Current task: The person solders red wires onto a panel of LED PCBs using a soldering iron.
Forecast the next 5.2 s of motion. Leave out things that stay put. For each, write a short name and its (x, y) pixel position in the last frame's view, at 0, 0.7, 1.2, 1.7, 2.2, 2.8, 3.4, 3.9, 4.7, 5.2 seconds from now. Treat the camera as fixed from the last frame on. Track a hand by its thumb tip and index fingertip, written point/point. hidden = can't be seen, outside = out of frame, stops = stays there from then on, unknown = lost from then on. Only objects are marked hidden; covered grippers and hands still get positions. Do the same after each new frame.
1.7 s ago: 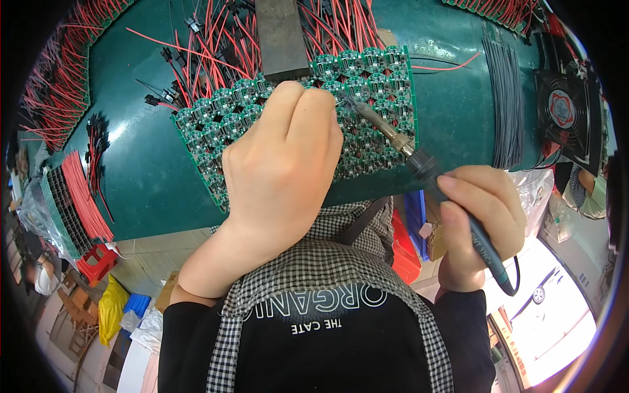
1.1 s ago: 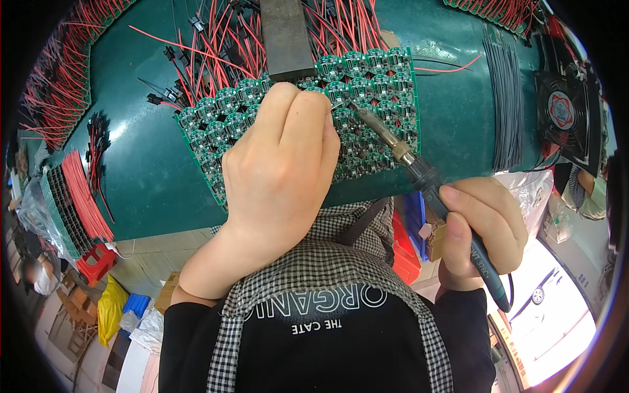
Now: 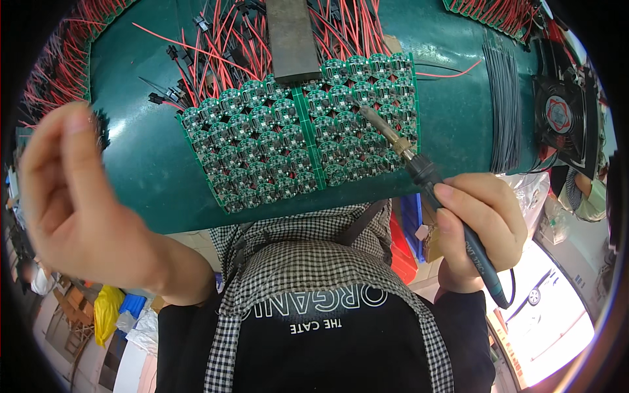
soldering iron: (430, 183) (446, 160) (425, 163) (432, 168) (407, 173) (458, 163) (438, 147) (460, 154) (440, 158) (450, 164)
thin solder wire: hidden (343, 89) hidden hidden hidden (354, 92) (325, 93) (355, 84) (355, 88) (355, 90)
left hand: (76, 106)/(68, 98) (314, 110)/(319, 102) (322, 107)/(324, 97) (320, 110)/(322, 100) (321, 112)/(327, 96) (329, 109)/(335, 95) (294, 115)/(299, 100) (329, 108)/(334, 97) (333, 104)/(342, 93) (329, 111)/(329, 104)
right hand: (430, 207)/(440, 188) (456, 182)/(464, 158) (429, 187)/(436, 163) (438, 188)/(448, 171) (408, 195)/(408, 183) (462, 184)/(472, 166) (442, 175)/(452, 145) (476, 176)/(478, 151) (437, 185)/(452, 158) (457, 188)/(467, 167)

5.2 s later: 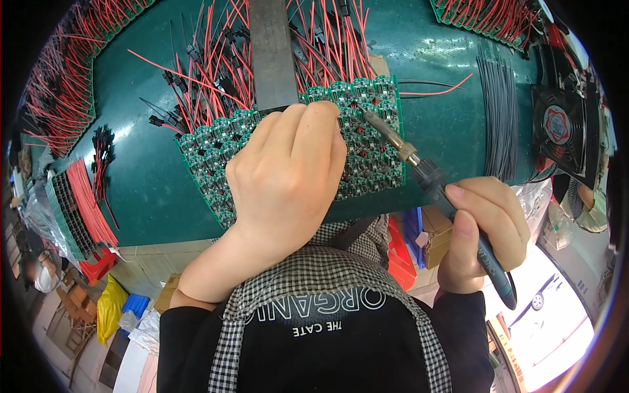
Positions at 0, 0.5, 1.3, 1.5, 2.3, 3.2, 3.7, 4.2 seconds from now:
soldering iron: (436, 185) (426, 183) (439, 181) (430, 180) (443, 183) (445, 179) (423, 192) (447, 218)
thin solder wire: (347, 112) (345, 107) (344, 109) (343, 107) (346, 106) (353, 104) (349, 119) (346, 133)
left hand: (323, 132)/(322, 127) (321, 129)/(326, 125) (319, 131)/(320, 122) (318, 130)/(319, 121) (320, 128)/(326, 116) (330, 126)/(325, 127) (332, 125)/(328, 125) (326, 150)/(330, 138)
right hand: (442, 207)/(452, 188) (432, 202)/(441, 183) (440, 204)/(453, 183) (430, 204)/(441, 185) (443, 204)/(460, 176) (451, 190)/(465, 175) (419, 211)/(432, 185) (460, 232)/(464, 216)

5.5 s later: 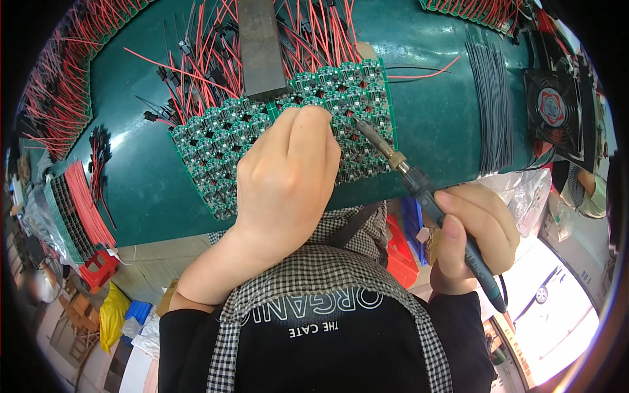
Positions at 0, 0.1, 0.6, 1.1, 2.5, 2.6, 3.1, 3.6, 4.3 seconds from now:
soldering iron: (426, 195) (423, 194) (415, 193) (423, 181) (428, 201) (425, 201) (426, 213) (417, 209) (409, 217)
thin solder wire: (339, 119) (340, 116) (340, 115) hidden (348, 137) stops
left hand: (324, 132)/(319, 130) (324, 134)/(321, 132) (324, 135)/(319, 134) (325, 137)/(323, 133) (329, 155)/(329, 152) (329, 153)/(327, 154) (330, 148)/(325, 155) (329, 148)/(326, 155) (330, 148)/(326, 148)
right hand: (436, 210)/(447, 193) (433, 208)/(444, 191) (422, 216)/(428, 194) (434, 202)/(444, 186) (436, 217)/(444, 203) (433, 215)/(442, 202) (429, 230)/(442, 216) (428, 227)/(435, 210) (408, 229)/(415, 220)

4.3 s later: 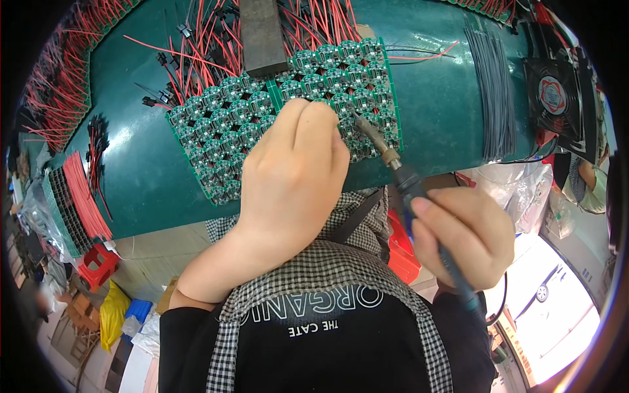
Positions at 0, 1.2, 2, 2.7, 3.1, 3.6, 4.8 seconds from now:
soldering iron: (415, 198) (429, 195) (418, 204) (410, 203) (412, 203) (429, 209) (407, 214)
thin solder wire: (346, 116) (349, 134) (344, 132) (347, 133) (341, 139) (351, 147) (343, 144)
left hand: (331, 130)/(326, 128) (330, 147)/(330, 150) (326, 145)/(327, 144) (326, 149)/(327, 150) (316, 155)/(317, 149) (332, 162)/(331, 163) (326, 156)/(325, 159)
right hand: (413, 213)/(422, 200) (440, 213)/(448, 197) (425, 225)/(434, 206) (411, 218)/(417, 203) (408, 225)/(414, 210) (442, 226)/(448, 210) (406, 233)/(416, 218)

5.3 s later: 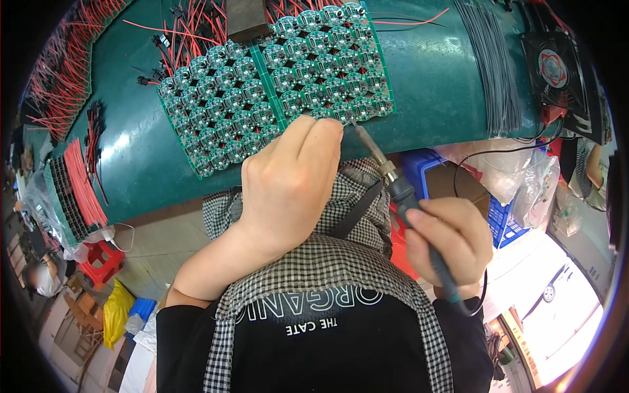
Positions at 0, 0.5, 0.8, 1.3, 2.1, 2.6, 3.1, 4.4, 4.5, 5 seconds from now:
soldering iron: (407, 202) (432, 193) (413, 200) (464, 187) (440, 189) (435, 184) (433, 182) (433, 176) (434, 174) (427, 184)
thin solder wire: (347, 124) (344, 124) (295, 129) (321, 129) (356, 130) (355, 120) stops
left hand: (330, 139)/(330, 137) (321, 138)/(325, 131) (269, 149)/(269, 132) unknown
right hand: (402, 226)/(410, 209) (438, 214)/(447, 193) (416, 223)/(422, 209) (476, 209)/(479, 191) (457, 208)/(458, 193) (442, 201)/(448, 187) (435, 198)/(444, 183) (445, 191)/(451, 175) (448, 189)/(451, 173) (436, 205)/(444, 187)

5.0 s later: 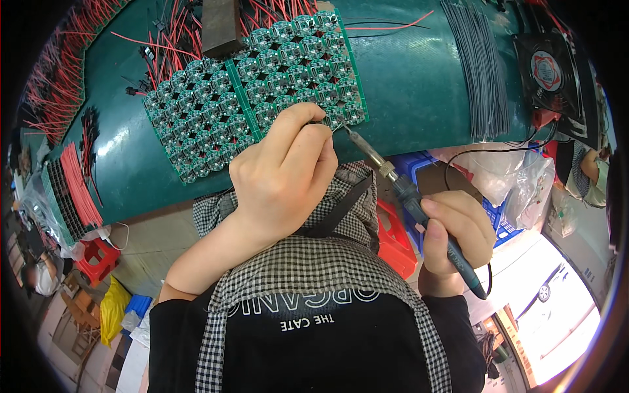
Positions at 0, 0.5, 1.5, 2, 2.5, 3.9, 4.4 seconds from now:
soldering iron: (411, 198) (401, 200) (409, 204) (419, 176) (402, 181) (407, 188) (397, 186)
thin solder wire: (338, 129) (340, 128) (316, 113) (333, 107) stops
left hand: (320, 139)/(320, 133) (324, 137)/(321, 134) (294, 127)/(296, 120) (312, 120)/(314, 114) (320, 115)/(319, 108) (317, 121)/(317, 110) (314, 119)/(316, 114)
right hand: (419, 219)/(427, 202) (403, 220)/(412, 207) (411, 230)/(420, 207) (426, 200)/(434, 180) (401, 212)/(411, 189) (413, 213)/(425, 191) (399, 212)/(407, 193)

